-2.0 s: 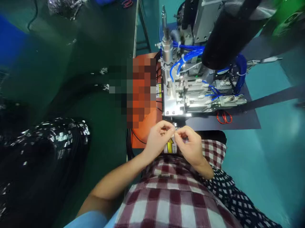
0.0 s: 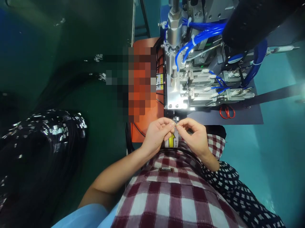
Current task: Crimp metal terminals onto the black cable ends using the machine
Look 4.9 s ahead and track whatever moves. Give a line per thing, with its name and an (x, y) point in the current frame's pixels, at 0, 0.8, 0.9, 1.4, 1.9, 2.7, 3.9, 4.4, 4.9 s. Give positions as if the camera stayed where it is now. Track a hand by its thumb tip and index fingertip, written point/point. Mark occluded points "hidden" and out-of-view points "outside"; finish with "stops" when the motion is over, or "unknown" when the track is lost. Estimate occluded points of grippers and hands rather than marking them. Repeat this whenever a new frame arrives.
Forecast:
left hand: (177, 123)/(175, 126) (176, 123)/(174, 126) (176, 123)/(173, 126) (177, 123)/(173, 125) (177, 124)/(174, 127) (179, 130)/(175, 126) (168, 122)/(174, 119) stops
right hand: (177, 126)/(177, 128) (176, 126)/(177, 129) (177, 126)/(177, 128) (178, 126)/(177, 130) (178, 127)/(178, 129) (181, 126)/(182, 129) (181, 118)/(181, 121) stops

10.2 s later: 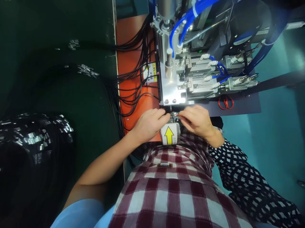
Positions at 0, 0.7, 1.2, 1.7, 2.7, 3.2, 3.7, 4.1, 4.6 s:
black cable with metal connector: (128, 130) (130, 131) (133, 131) (135, 130) (136, 130) (128, 130) (128, 114) hidden hidden
left hand: (165, 117)/(168, 116) (166, 119)/(168, 115) (171, 122)/(173, 115) (167, 121)/(174, 115) (169, 120)/(174, 114) (152, 131)/(153, 118) (149, 127)/(154, 116) (151, 102)/(154, 92) (124, 130)/(125, 133)
right hand: (181, 116)/(179, 116) (181, 115)/(180, 115) (178, 112)/(179, 116) (181, 110)/(179, 116) (177, 109)/(178, 115) (178, 110)/(178, 115) (194, 110)/(188, 115) (195, 117)/(192, 120) (208, 119)/(205, 123)

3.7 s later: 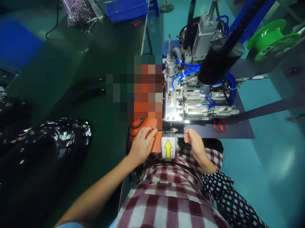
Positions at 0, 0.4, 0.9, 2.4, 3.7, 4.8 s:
black cable with metal connector: hidden hidden (129, 135) (139, 145) (138, 142) (139, 142)
left hand: (152, 139)/(157, 131) (156, 119)/(159, 112) (131, 139)/(132, 142) (174, 148)/(179, 143) (174, 139)/(174, 143) (173, 141)/(174, 143)
right hand: (189, 129)/(185, 133) (190, 135)/(188, 138) (200, 136)/(199, 140) (177, 145)/(176, 145) (180, 142)/(176, 138) (177, 138)/(177, 143)

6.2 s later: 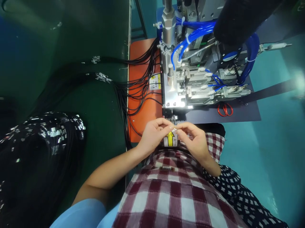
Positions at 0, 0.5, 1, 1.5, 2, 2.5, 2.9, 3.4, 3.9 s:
left hand: (178, 125)/(173, 129) (177, 127)/(174, 129) (170, 121)/(172, 121) (169, 121)/(175, 119) (169, 121)/(173, 117) stops
right hand: (176, 130)/(175, 130) (177, 128)/(178, 132) (179, 117)/(181, 121) stops

